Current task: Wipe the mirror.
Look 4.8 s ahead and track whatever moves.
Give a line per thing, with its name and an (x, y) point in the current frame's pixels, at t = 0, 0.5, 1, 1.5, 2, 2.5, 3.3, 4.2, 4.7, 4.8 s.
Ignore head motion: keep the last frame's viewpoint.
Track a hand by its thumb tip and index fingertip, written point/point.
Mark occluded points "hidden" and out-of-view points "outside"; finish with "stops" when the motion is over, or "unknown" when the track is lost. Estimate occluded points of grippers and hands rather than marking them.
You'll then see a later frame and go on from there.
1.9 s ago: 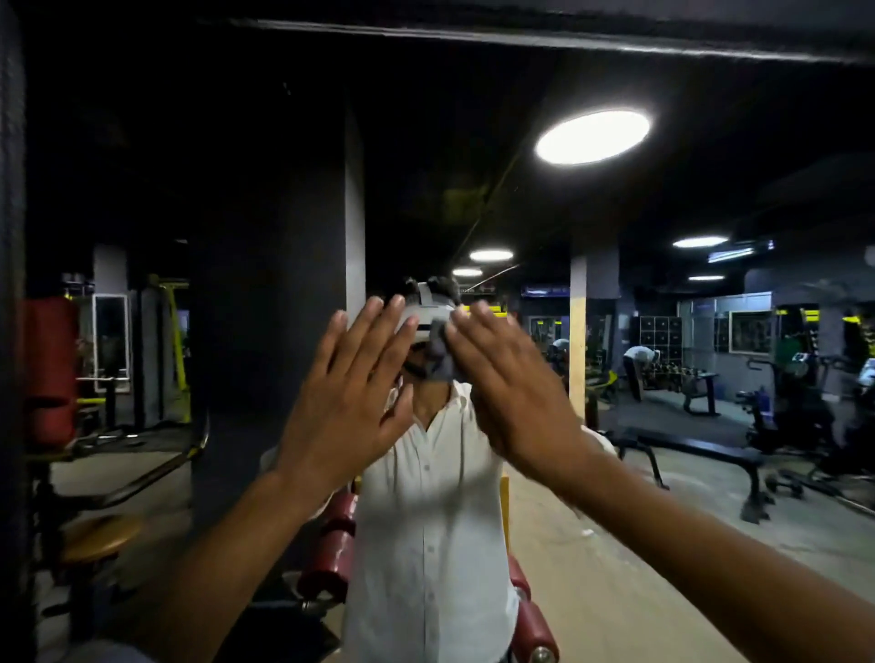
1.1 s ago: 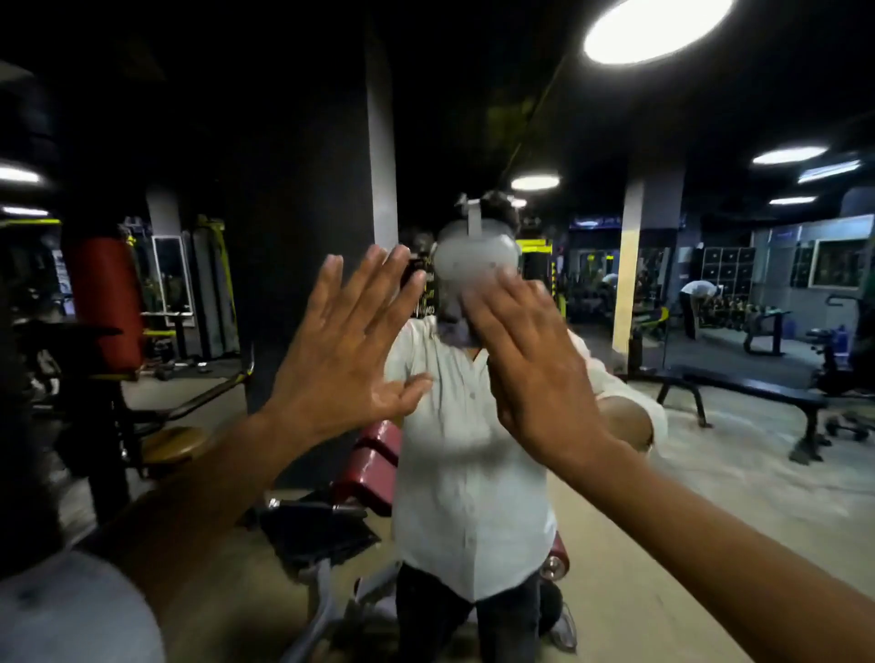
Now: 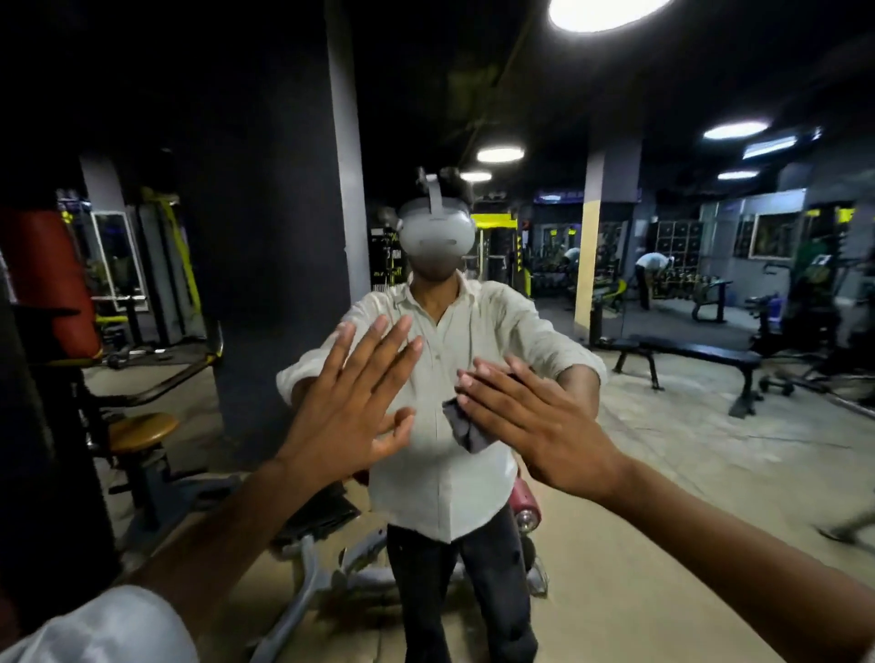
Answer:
grey-blue cleaning cloth: (468, 421) (560, 139) (566, 106) (536, 159) (530, 446) (572, 405) (733, 90) (648, 254) (613, 456) (619, 419)
left hand: (407, 402)/(409, 333) (470, 261)/(470, 178) (489, 203)/(481, 135) (505, 220)/(499, 130) (499, 370)/(516, 306) (525, 393)/(521, 319) (604, 235)/(618, 161) (625, 255)/(636, 177) (589, 328)/(606, 265) (591, 327)/(608, 264)
right hand: (502, 422)/(467, 384) (586, 157)/(582, 85) (584, 133)/(589, 59) (562, 191)/(558, 119) (563, 457)/(536, 423) (617, 405)/(588, 366) (751, 117)/(779, 39) (681, 280)/(675, 219) (648, 450)/(605, 424) (655, 407)/(619, 379)

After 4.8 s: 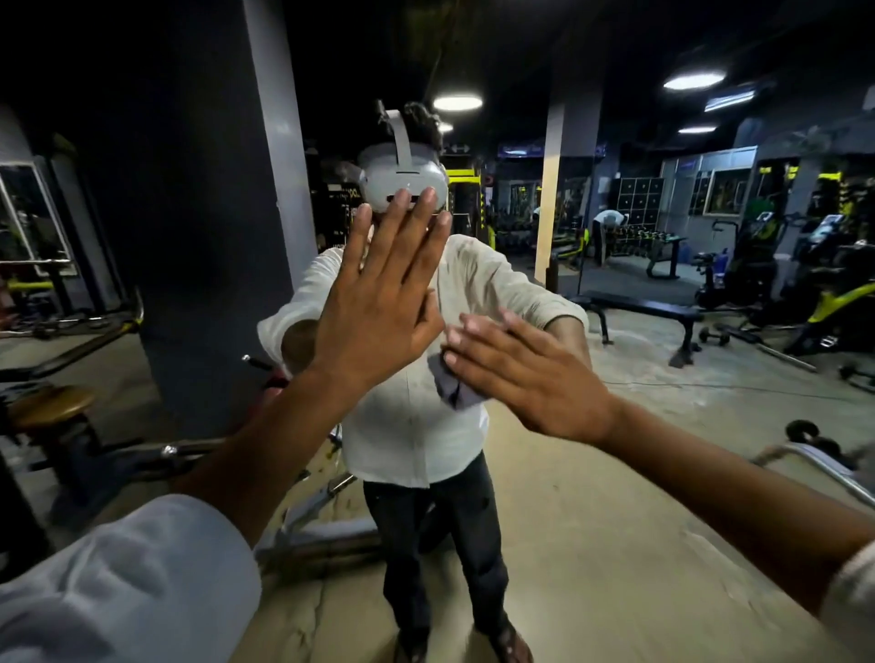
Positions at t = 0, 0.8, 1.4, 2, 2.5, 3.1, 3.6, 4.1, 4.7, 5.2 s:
grey-blue cleaning cloth: (454, 384) (582, 96) (600, 88) (645, 68) (565, 321) (559, 407) (617, 313) (762, 50) (732, 125) (692, 350)
left hand: (428, 283)/(434, 208) (479, 192)/(483, 90) (550, 136)/(551, 25) (557, 219)/(570, 113) (541, 259)/(553, 182) (536, 342)/(563, 283) (591, 264)/(616, 186) (646, 171)/(672, 72) (673, 188)/(688, 94) (633, 320)/(645, 254)
right hand: (494, 370)/(456, 340) (605, 136)/(623, 38) (640, 114)/(628, 18) (652, 134)/(692, 20) (605, 332)/(577, 284) (596, 400)/(559, 367) (658, 303)/(625, 265) (777, 85)/outside (743, 163)/(781, 77) (732, 353)/(690, 313)

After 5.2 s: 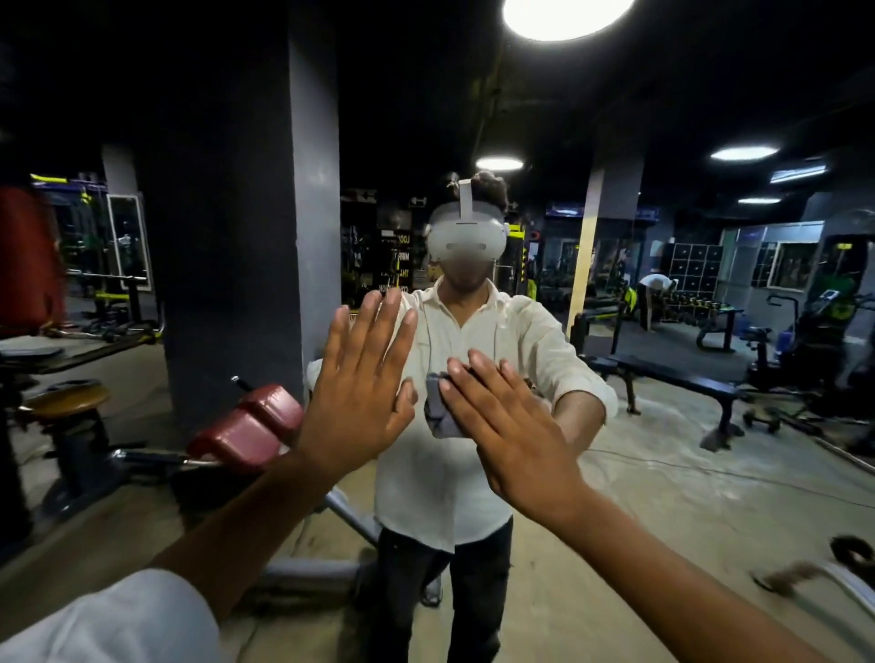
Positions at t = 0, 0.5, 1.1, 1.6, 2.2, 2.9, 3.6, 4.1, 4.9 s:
grey-blue cleaning cloth: (442, 411) (449, 449) (528, 189) (525, 197) (456, 508) (577, 272) (619, 235) (563, 412) (594, 471)
left hand: (407, 374)/(402, 308) (430, 412)/(442, 344) (451, 261)/(458, 181) (455, 281)/(453, 198) (444, 377)/(457, 312) (551, 242)/(567, 153) (569, 243)/(574, 155) (567, 304)/(561, 221) (541, 424)/(532, 355)
right hand: (477, 420)/(455, 373) (480, 454)/(455, 407) (551, 218)/(562, 143) (548, 232)/(556, 159) (484, 515)/(450, 482) (617, 287)/(595, 225) (663, 240)/(636, 184) (599, 416)/(569, 376) (650, 468)/(597, 432)

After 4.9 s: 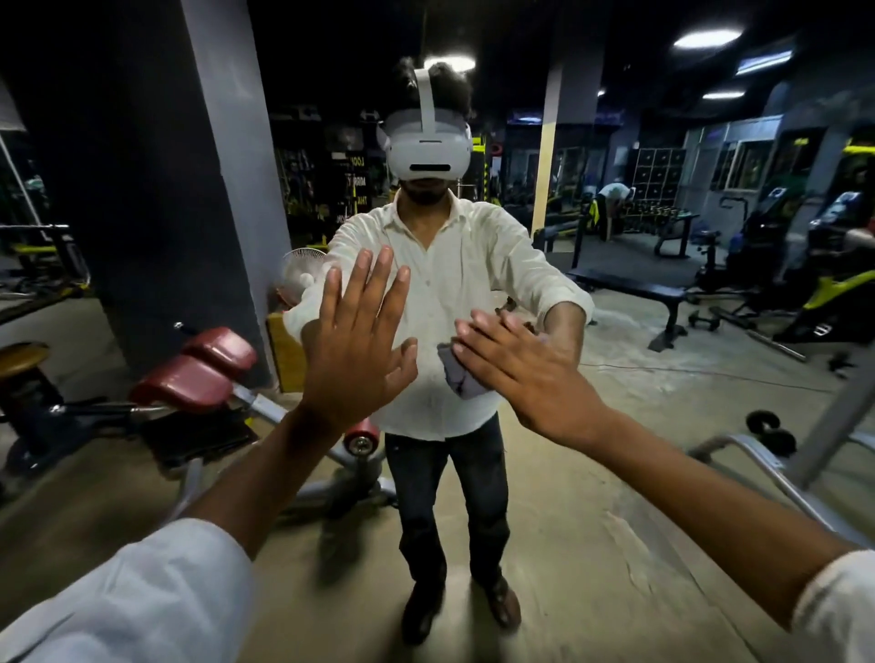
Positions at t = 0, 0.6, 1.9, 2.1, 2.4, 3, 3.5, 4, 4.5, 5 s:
grey-blue cleaning cloth: (459, 373) outside outside outside outside outside outside (630, 343) (666, 110) (623, 137)
left hand: (413, 335)/(396, 268) (520, 643)/(514, 642) outside outside outside outside outside/(563, 643) (583, 299)/(575, 268) (529, 170)/(534, 75) (521, 173)/(531, 78)
right hand: (507, 365)/(464, 337) outside outside outside outside outside outside (654, 353)/(606, 313) (621, 180)/(638, 70) (579, 212)/(573, 135)

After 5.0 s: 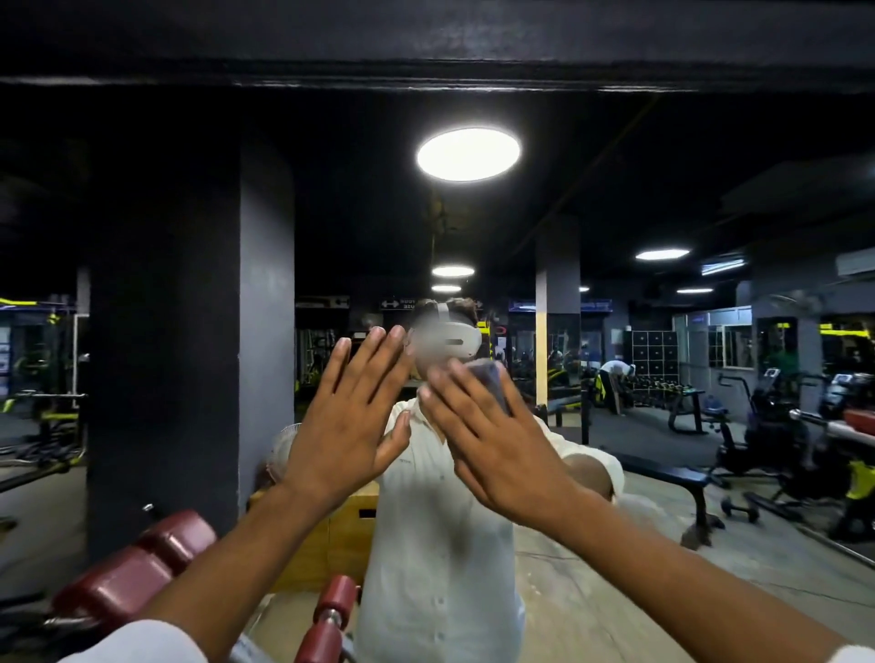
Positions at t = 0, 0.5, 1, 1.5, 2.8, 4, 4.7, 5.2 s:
grey-blue cleaning cloth: (480, 383) (469, 480) (485, 568) (493, 597) (572, 505) (634, 372) (686, 344) (664, 574)
left hand: (403, 407)/(400, 341) (401, 450)/(394, 386) (410, 507)/(420, 445) (411, 507)/(421, 446) (507, 442)/(489, 379) (528, 420)/(528, 354) (588, 400)/(594, 333) (592, 485)/(594, 422)
right hand: (453, 442)/(433, 383) (459, 554)/(422, 490) (476, 640)/(434, 593) (500, 657)/(450, 634) (571, 569)/(533, 528) (641, 383)/(650, 323) (688, 371)/(681, 316) (684, 604)/(640, 566)

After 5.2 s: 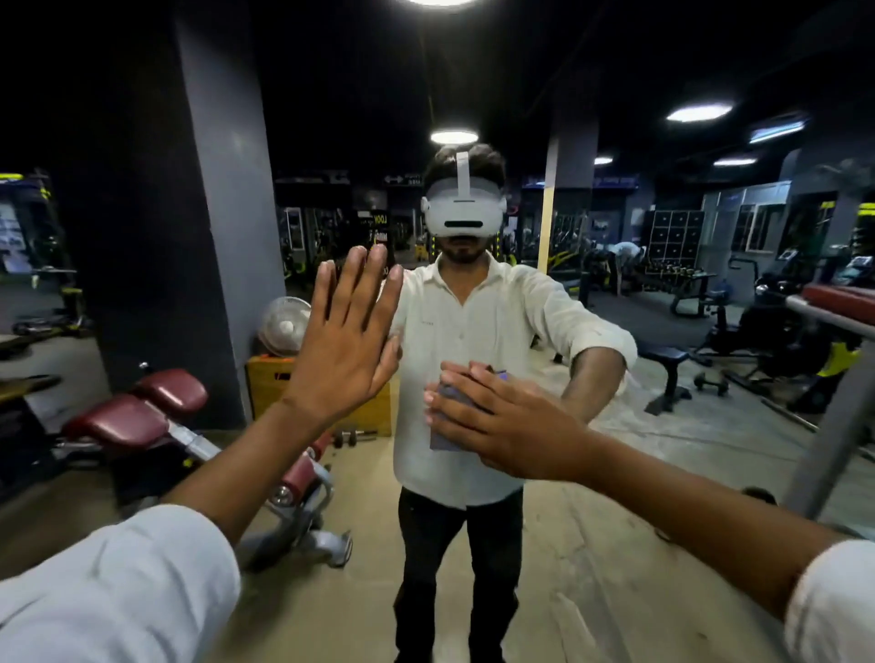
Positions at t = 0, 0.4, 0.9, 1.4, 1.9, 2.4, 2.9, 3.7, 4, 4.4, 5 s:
grey-blue cleaning cloth: (458, 407) (478, 428) (482, 390) (489, 325) (499, 294) (571, 167) (579, 296) (590, 363) (635, 242) (662, 267) (614, 453)
left hand: (395, 328)/(387, 263) (404, 358)/(386, 294) (403, 374)/(391, 307) (443, 230)/(441, 147) (442, 233)/(439, 151) (467, 222)/(459, 139) (515, 278)/(533, 209) (515, 335)/(534, 273) (586, 215)/(601, 132) (593, 263)/(600, 190) (573, 333)/(578, 273)
right hand: (474, 432)/(431, 400) (475, 463)/(438, 437) (485, 421)/(458, 375) (499, 354)/(466, 302) (515, 310)/(478, 264) (576, 187)/(581, 109) (585, 325)/(585, 260) (603, 386)/(576, 338) (647, 264)/(631, 201) (676, 281)/(655, 226) (622, 455)/(597, 429)

